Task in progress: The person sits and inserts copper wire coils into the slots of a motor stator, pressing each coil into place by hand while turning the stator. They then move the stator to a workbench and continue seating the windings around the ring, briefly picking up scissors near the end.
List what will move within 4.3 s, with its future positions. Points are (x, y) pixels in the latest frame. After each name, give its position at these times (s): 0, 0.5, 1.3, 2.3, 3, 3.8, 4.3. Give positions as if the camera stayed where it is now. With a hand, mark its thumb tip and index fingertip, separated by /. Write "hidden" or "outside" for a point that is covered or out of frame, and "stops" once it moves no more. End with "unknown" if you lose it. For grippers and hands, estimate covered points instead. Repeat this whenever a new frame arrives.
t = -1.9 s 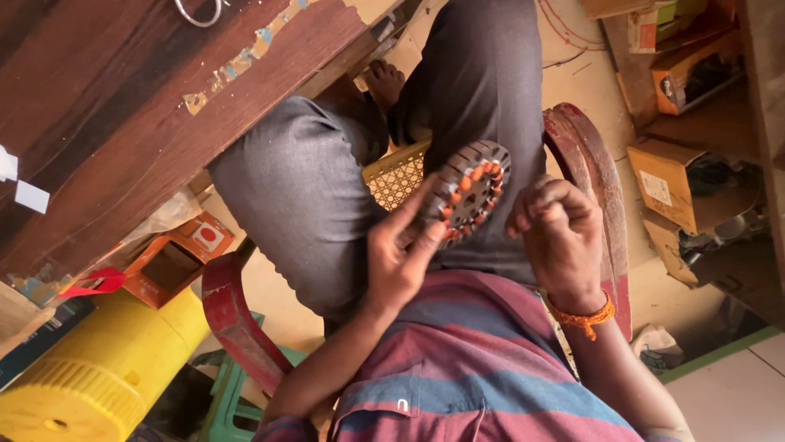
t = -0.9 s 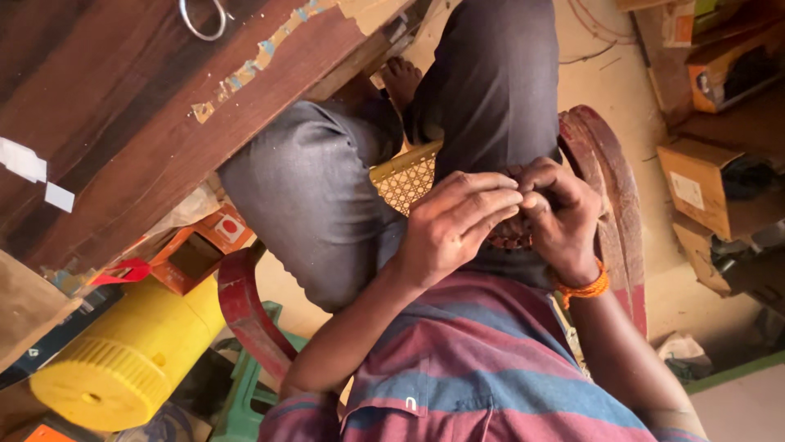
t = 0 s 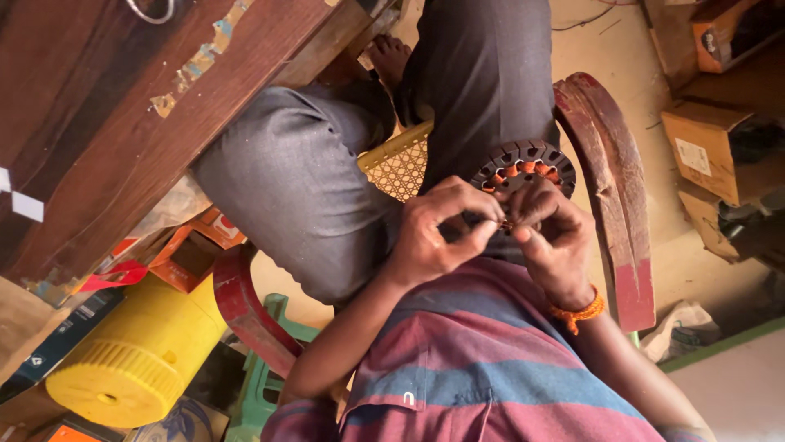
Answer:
left hand: (490, 222)/(493, 215) (461, 216)/(469, 215) (469, 215)/(462, 222) (498, 225)/(470, 213) (501, 231)/(469, 223) (501, 235)/(472, 229) (504, 237)/(475, 229)
right hand: (512, 230)/(519, 228) (498, 237)/(508, 232) (483, 226)/(496, 221) (554, 236)/(565, 234) (529, 233)/(550, 240) (526, 235)/(546, 240) (527, 239)/(544, 239)

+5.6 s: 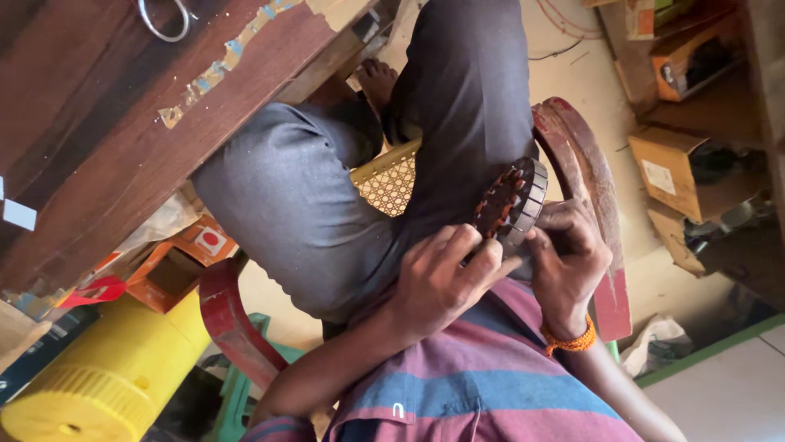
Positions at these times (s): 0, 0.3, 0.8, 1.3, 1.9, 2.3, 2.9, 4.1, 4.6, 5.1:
motor stator with copper coils: (510, 206) (518, 210) (513, 219) (519, 216) (521, 217) (520, 217) (549, 205) (99, 52) (63, 64) (63, 64)
left hand: (515, 264)/(498, 245) (516, 255)/(499, 231) (492, 229)/(486, 221) (473, 212)/(480, 209) (504, 234)/(471, 215) (503, 222)/(474, 203) (437, 216)/(412, 208) (204, 361)/(272, 297) (137, 361)/(201, 297) (190, 154)/outside
right hand: (527, 226)/(537, 229) (541, 221)/(539, 223) (531, 223)/(537, 227) (549, 220)/(547, 222) (547, 224)/(548, 225) (523, 276)/(551, 212) (591, 214)/(639, 150) (162, 65)/(123, 11) outside outside

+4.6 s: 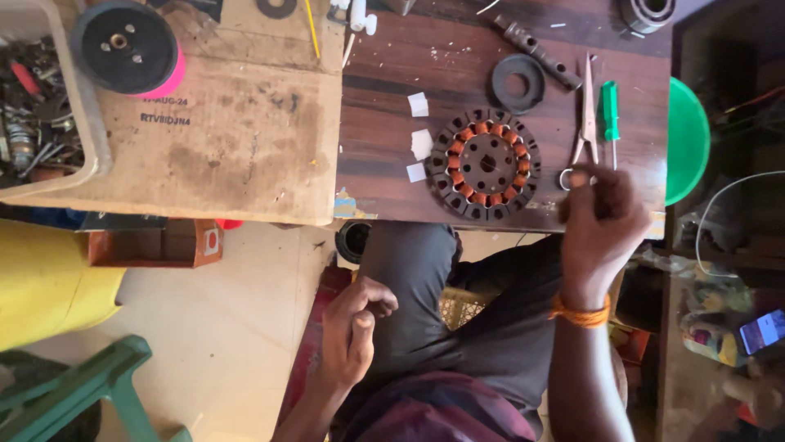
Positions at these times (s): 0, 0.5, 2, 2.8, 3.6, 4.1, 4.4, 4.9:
motor stator with copper coils: (487, 163) (487, 163) (506, 149) (517, 162) stops
steel scissors: (589, 125) (589, 125) (589, 125) (589, 125) (589, 125) (609, 190) (659, 345) (576, 353)
left hand: (364, 313)/(391, 303) (500, 235)/(483, 162) (501, 231)/(505, 223) (505, 269)/(515, 250) (484, 240)/(514, 203) (492, 231)/(522, 216) (497, 251)/(540, 221) (494, 220)/(493, 212)
right hand: (563, 173)/(570, 161) (666, 191)/(661, 186) (524, 156)/(522, 122) outside (566, 245)/(586, 210) (597, 238)/(613, 238) (645, 308)/(643, 290) (604, 343)/(587, 336)

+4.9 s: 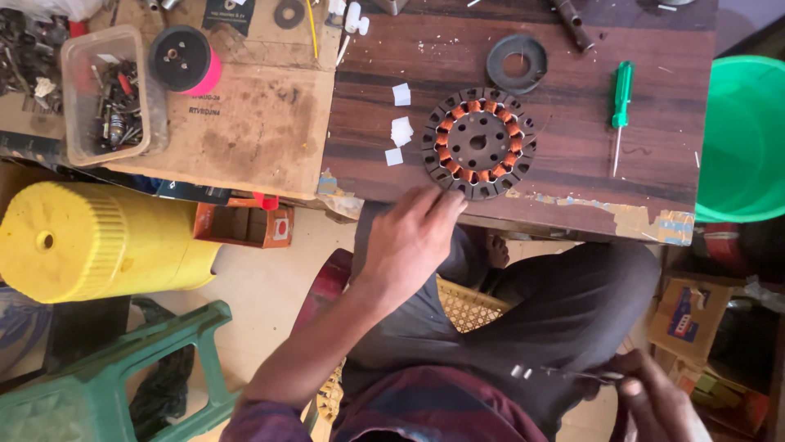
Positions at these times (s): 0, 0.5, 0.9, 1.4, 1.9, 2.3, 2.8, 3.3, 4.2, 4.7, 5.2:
steel scissors: (570, 374) (558, 404) (533, 396) (569, 361) (477, 234) (448, 285) (505, 300) (462, 264) (451, 255) (460, 276) (499, 301)
left hand: (458, 206)/(456, 197) (478, 246)/(494, 238) (470, 242)/(488, 242) (469, 247)/(484, 251) (473, 252)/(486, 256) (472, 264)/(484, 266) (447, 235)/(443, 220) (450, 245)/(460, 258) (448, 243)/(457, 254) (440, 252)/(453, 266) (432, 194)/(421, 195)
right hand: (625, 375)/(607, 364) (642, 420)/(640, 410) (591, 346)/(558, 336) (610, 342)/(600, 327) (518, 239)/(518, 221) (504, 277)/(488, 262) (521, 289)/(529, 277) (499, 253)/(493, 232) (492, 247)/(478, 230) (494, 273)/(493, 257) (513, 292)/(522, 277)

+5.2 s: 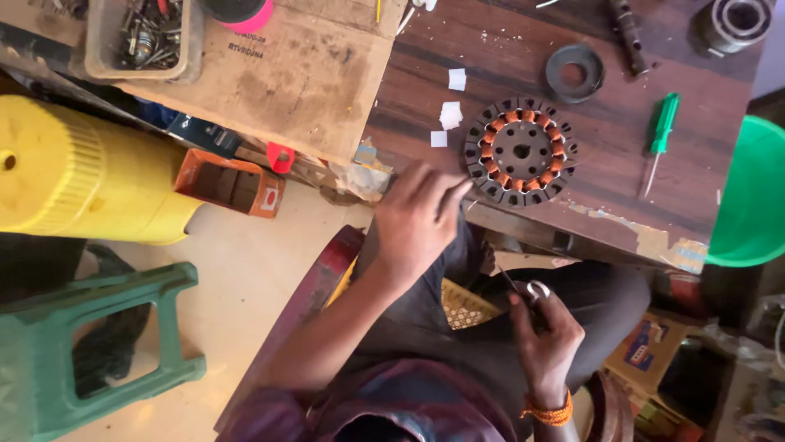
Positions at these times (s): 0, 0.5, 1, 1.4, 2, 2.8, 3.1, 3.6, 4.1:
steel scissors: (522, 295) (475, 239) (515, 250) (529, 254) (490, 235) (474, 230) (447, 224) (610, 274) (676, 109)
left hand: (468, 181)/(458, 180) (448, 216)/(445, 219) (456, 225)/(469, 200) (430, 205)/(442, 184) (436, 220)/(443, 231) (425, 217)/(436, 232) (425, 216)/(435, 232) (410, 202)/(426, 216) (413, 199)/(498, 106)
right hand: (514, 294)/(525, 281) (480, 238)/(478, 220) (503, 250)/(508, 251) (515, 256)/(519, 264) (479, 233)/(484, 215) (472, 234)/(467, 215) (454, 229)/(452, 212) (577, 258)/(580, 259) outside/(776, 55)

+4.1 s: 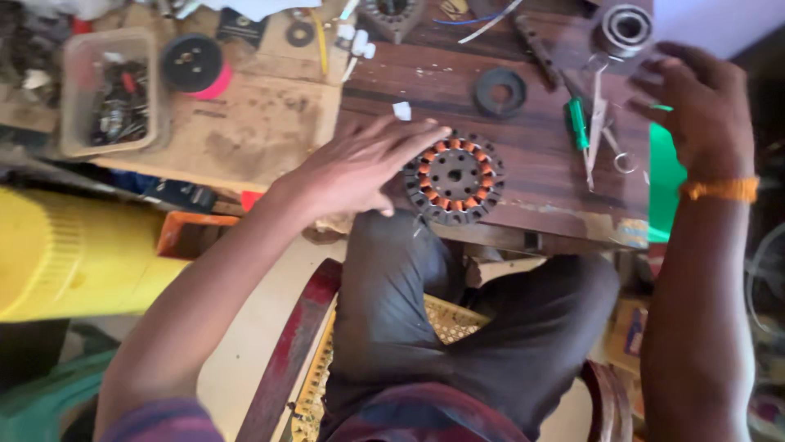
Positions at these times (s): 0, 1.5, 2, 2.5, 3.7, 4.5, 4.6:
motor stator with copper coils: (454, 176) (475, 176) (471, 175) stops
left hand: (383, 218)/(441, 126) (496, 209)/(526, 158) (496, 196)/(501, 175) (502, 190)/(502, 172) (506, 183)/(502, 167) (500, 176)/(500, 170) (500, 177)/(500, 169)
right hand: (673, 71)/(661, 53) (516, 204)/(522, 200) (519, 168)/(516, 178) (526, 168)/(520, 176) (533, 167)/(527, 176) (564, 164)/(567, 159) (551, 173)/(554, 166)

